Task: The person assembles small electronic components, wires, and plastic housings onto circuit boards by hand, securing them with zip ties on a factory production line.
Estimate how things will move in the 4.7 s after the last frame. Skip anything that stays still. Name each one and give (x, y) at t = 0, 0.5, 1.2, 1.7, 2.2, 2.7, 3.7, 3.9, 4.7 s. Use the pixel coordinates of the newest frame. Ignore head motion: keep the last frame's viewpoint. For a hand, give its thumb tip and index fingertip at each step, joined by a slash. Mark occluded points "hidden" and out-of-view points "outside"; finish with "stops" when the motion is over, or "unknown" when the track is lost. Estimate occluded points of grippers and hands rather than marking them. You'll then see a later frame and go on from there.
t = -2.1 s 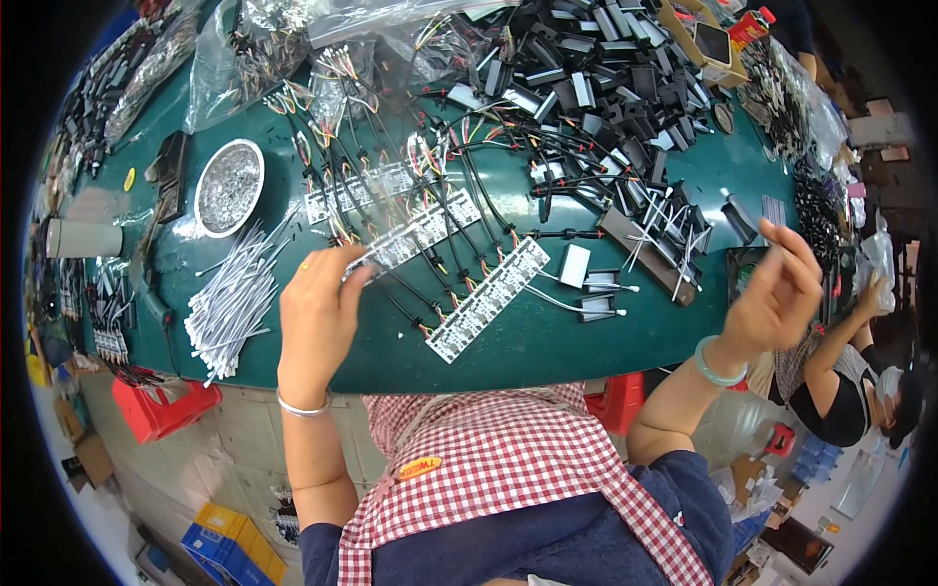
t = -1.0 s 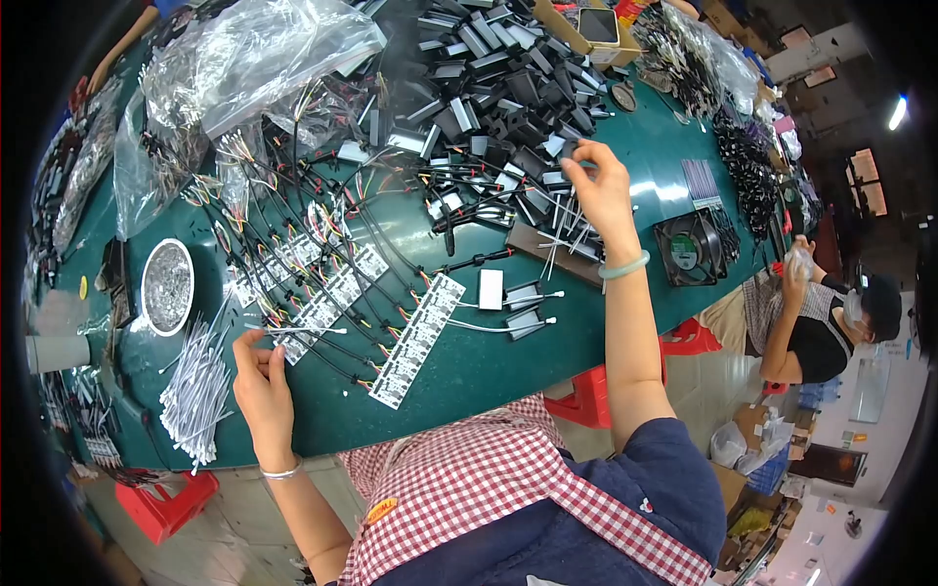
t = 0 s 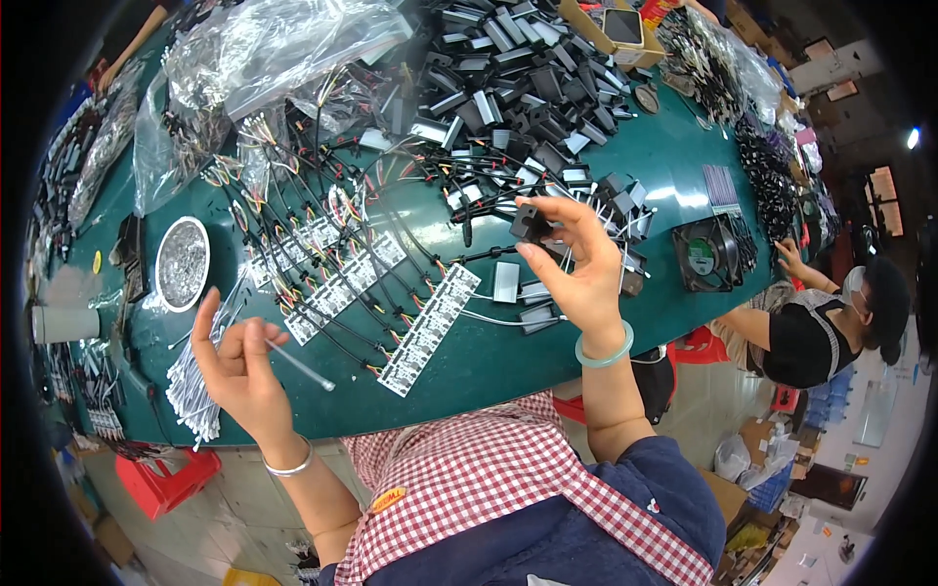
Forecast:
black plastic housing: (529, 224) (474, 284) (471, 294) (471, 303) (471, 318) (463, 326) (612, 200) hidden hidden
short white wire: (295, 362) (440, 288) (446, 296) (429, 317) (441, 321) (454, 317) (583, 236) hidden hidden
left hand: (254, 319)/(229, 297) (433, 303)/(435, 291) (437, 308)/(438, 300) (434, 313)/(431, 312) (439, 320)/(436, 316) (447, 325)/(439, 328) (215, 356)/(205, 347) (212, 354)/(207, 351) (135, 382)/(126, 375)
right hand: (523, 250)/(537, 205) (483, 301)/(468, 262) (487, 295)/(468, 273) (489, 303)/(465, 288) (484, 328)/(460, 297) (468, 322)/(460, 308) (592, 230)/(596, 221) (586, 194)/(592, 185) (556, 189)/(560, 154)

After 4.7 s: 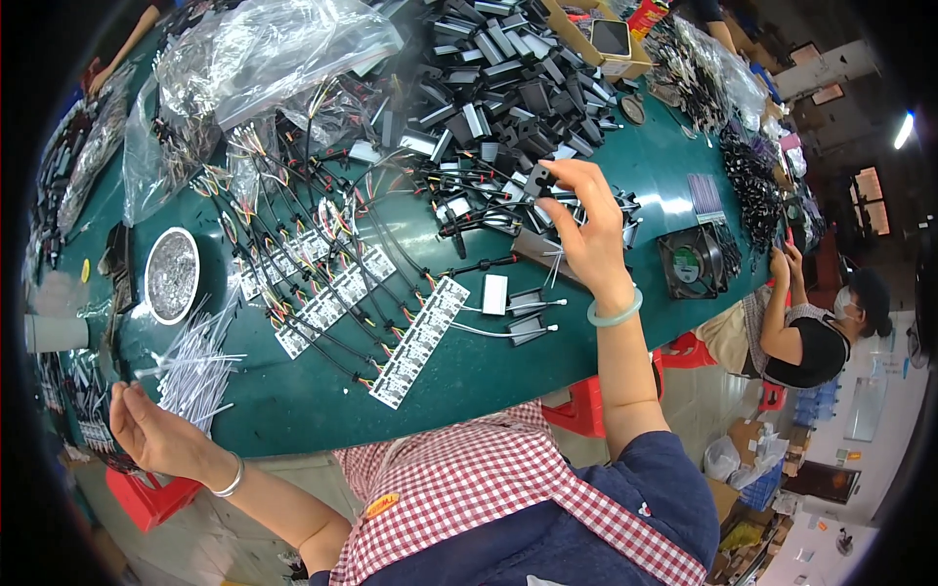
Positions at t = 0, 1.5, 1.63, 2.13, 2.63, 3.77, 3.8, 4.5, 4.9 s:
black plastic housing: (538, 182) (427, 299) (425, 302) (428, 335) (441, 348) hidden hidden hidden hidden
black plastic housing: hidden hidden hidden hidden hidden (564, 174) (564, 173) (469, 272) (456, 297)
short white wire: (176, 366) (400, 300) (400, 301) (413, 330) (456, 324) hidden hidden hidden hidden
short white wire: hidden hidden hidden hidden hidden (205, 356) (206, 355) (435, 286) (438, 295)
left hand: (126, 399)/(117, 391) (395, 311)/(395, 304) (396, 312)/(394, 309) (409, 340)/(403, 340) (420, 351)/(410, 347) (178, 328)/(177, 320) (178, 329)/(176, 319) (420, 305)/(428, 287) (431, 306)/(431, 299)
right hand: (542, 202)/(546, 168) (448, 307)/(422, 275) (452, 308)/(422, 277) (439, 347)/(421, 322) (512, 303)/(513, 296) (568, 187)/(567, 169) (566, 191)/(564, 170) (486, 286)/(471, 248) (474, 306)/(453, 274)

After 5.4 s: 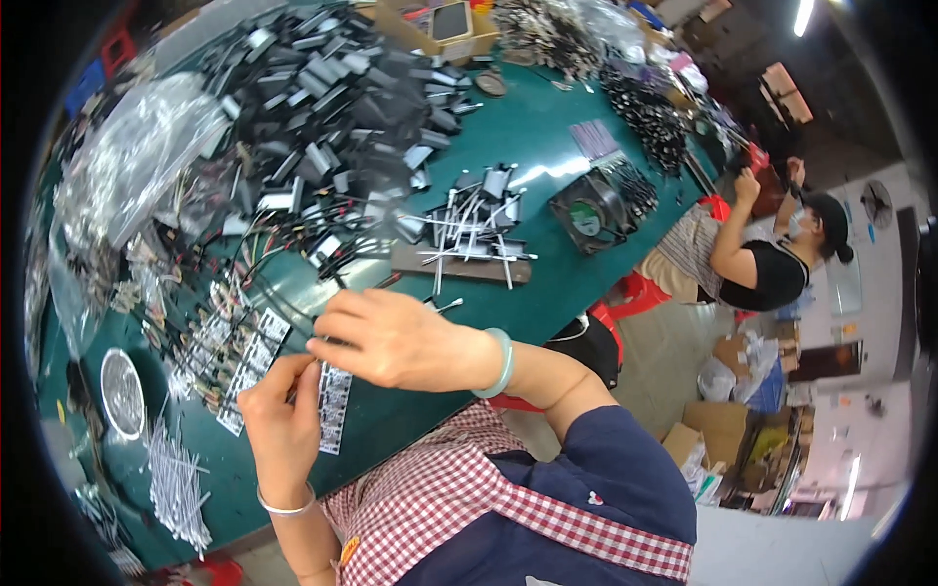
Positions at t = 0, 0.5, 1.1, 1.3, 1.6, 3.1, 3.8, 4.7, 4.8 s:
black plastic housing: (322, 349) (328, 372) (483, 194) (493, 201) hidden hidden hidden hidden hidden
black plastic housing: hidden hidden hidden hidden hidden (336, 314) (329, 362) (331, 379) (339, 390)
short white wire: (320, 360) (323, 375) (518, 198) (477, 225) hidden hidden hidden hidden hidden
short white wire: hidden hidden hidden hidden hidden (235, 407) (312, 368) (315, 383) (322, 388)
left hand: (312, 366)/(309, 368) (321, 377)/(320, 376) (240, 399)/(236, 389) (177, 439)/(167, 433) (172, 451)/(166, 451) (238, 410)/(229, 399) (311, 391)/(303, 368) (322, 391)/(319, 387) (327, 390)/(324, 384)
right hand: (356, 363)/(324, 343) (341, 378)/(333, 364) (553, 215)/(553, 209) (488, 246)/(489, 241) (445, 228)/(451, 220) (346, 338)/(327, 290) (349, 368)/(314, 344) (356, 379)/(322, 364) (353, 392)/(324, 374)

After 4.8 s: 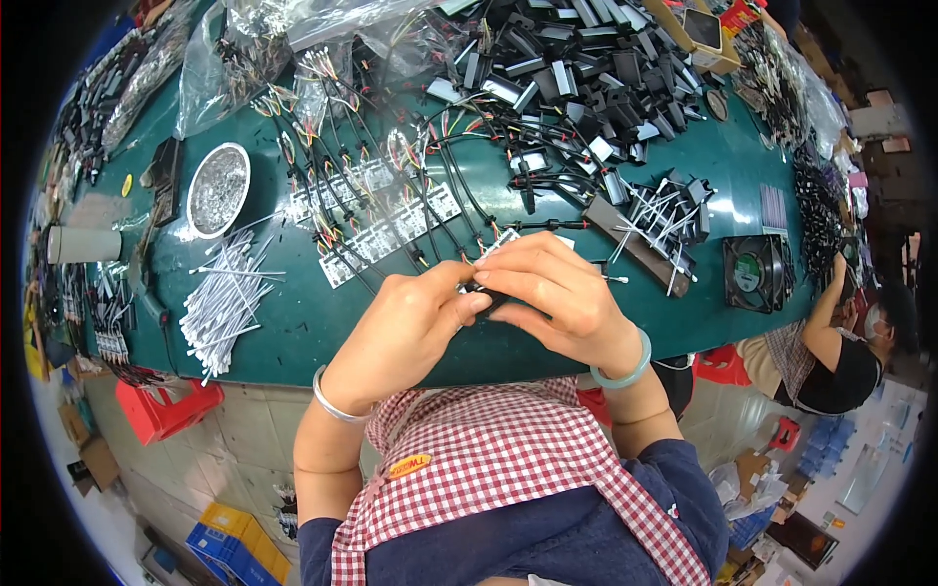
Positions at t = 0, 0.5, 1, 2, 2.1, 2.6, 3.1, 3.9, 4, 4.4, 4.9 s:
black plastic housing: (491, 299) (492, 307) (690, 220) hidden hidden hidden hidden hidden hidden hidden hidden
black plastic housing: hidden hidden hidden (639, 148) (613, 164) (486, 247) (480, 264) (477, 297) (478, 302) (581, 256) (671, 215)
short white wire: (475, 287) (536, 275) (654, 240) hidden hidden hidden hidden hidden hidden hidden hidden
short white wire: hidden hidden hidden (262, 260) (267, 254) (430, 242) (458, 258) (465, 286) (464, 288) (632, 236) (648, 236)
left hand: (479, 292)/(474, 284) (453, 298)/(453, 299) (231, 283)/(224, 270) (262, 284)/(263, 273) (260, 281)/(260, 273) (407, 277)/(418, 247) (450, 274)/(447, 267) (464, 297)/(458, 296) (462, 300)/(459, 297) (425, 290)/(430, 279) (238, 281)/(230, 268)
right hand: (502, 307)/(492, 276) (607, 257)/(615, 249) (674, 243)/(679, 238) (630, 175)/(648, 136) (604, 193)/(619, 148) (504, 262)/(491, 224) (502, 272)/(480, 241) (482, 294)/(476, 277) (486, 291)/(484, 279) (698, 259)/(706, 257) (650, 242)/(655, 234)

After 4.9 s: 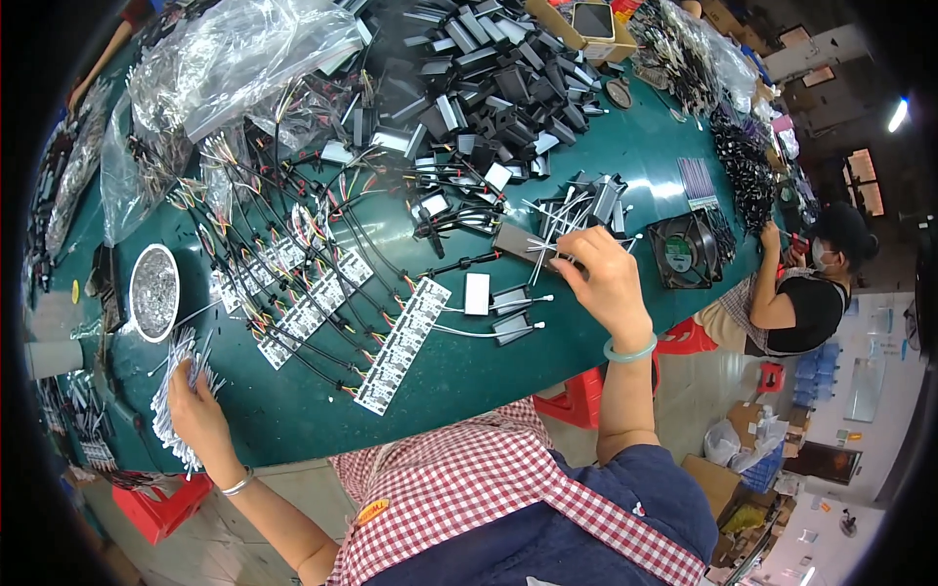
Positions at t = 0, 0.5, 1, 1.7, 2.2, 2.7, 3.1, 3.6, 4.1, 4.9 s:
black plastic housing: hidden (541, 169) (548, 175) (402, 294) (407, 307) (406, 315) (404, 317) (380, 316) (405, 306) (586, 192)
short white wire: hidden hidden (181, 372) (301, 341) (369, 327) (371, 334) (378, 335) (376, 316) (436, 299) (548, 223)
left hand: (194, 375)/(183, 364) (192, 382)/(186, 381) (180, 382)/(176, 379) (288, 351)/(284, 342) (367, 332)/(360, 331) (368, 337)/(360, 336) (371, 340)/(365, 340) (373, 339)/(367, 336) (396, 333)/(387, 330) (202, 317)/(198, 316)
right hand: (568, 254)/(571, 245) (552, 195)/(545, 192) (553, 165)/(541, 146) (413, 286)/(407, 272) (412, 294)/(407, 286) (418, 302)/(417, 286) (417, 308)/(421, 291) (402, 315)/(405, 289) (497, 263)/(493, 261) (548, 226)/(556, 218)

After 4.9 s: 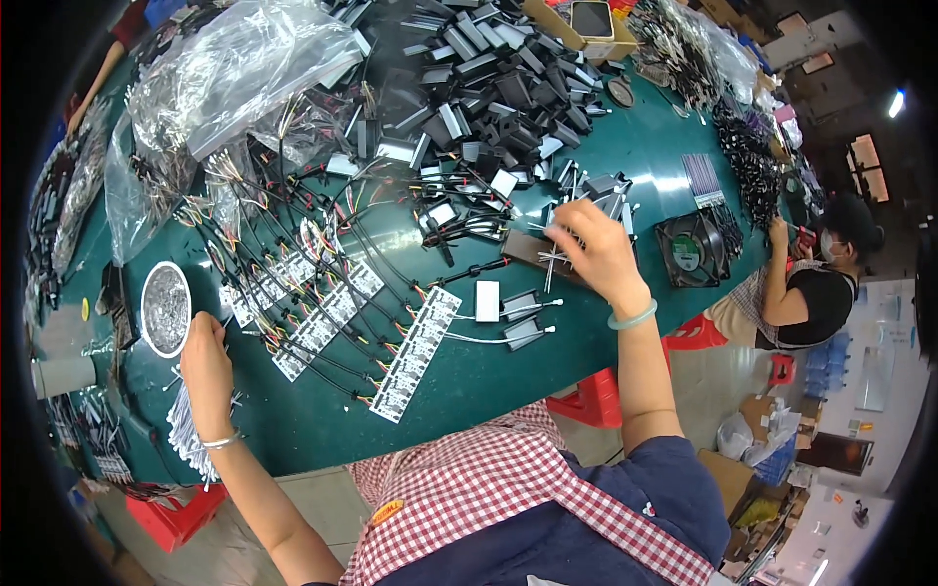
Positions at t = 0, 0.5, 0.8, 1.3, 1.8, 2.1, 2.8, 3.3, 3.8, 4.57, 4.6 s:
black plastic housing: hidden (555, 174) (533, 206) (477, 293) (462, 301) (464, 311) (442, 322) (482, 315) (596, 205) hidden hidden
short white wire: (220, 325) (169, 378) (319, 321) (443, 308) (429, 309) (431, 314) (435, 317) (517, 280) (568, 239) hidden hidden
left hand: (214, 330)/(210, 330) (155, 379)/(151, 368) (309, 337)/(308, 321) (426, 323)/(428, 307) (423, 322)/(420, 317) (420, 326)/(418, 324) (441, 345)/(427, 345) (407, 351)/(398, 350) (202, 381)/(193, 369) (219, 403)/(217, 391) (221, 404)/(221, 393)
right hand: (557, 230)/(565, 222) (555, 185)/(560, 175) (552, 234)/(550, 225) (478, 325)/(486, 300) (484, 307)/(482, 299) (485, 313)/(486, 307) (465, 350)/(457, 324) (587, 244)/(582, 243) (581, 242)/(587, 237) (578, 173)/(580, 154) (570, 176)/(573, 153)

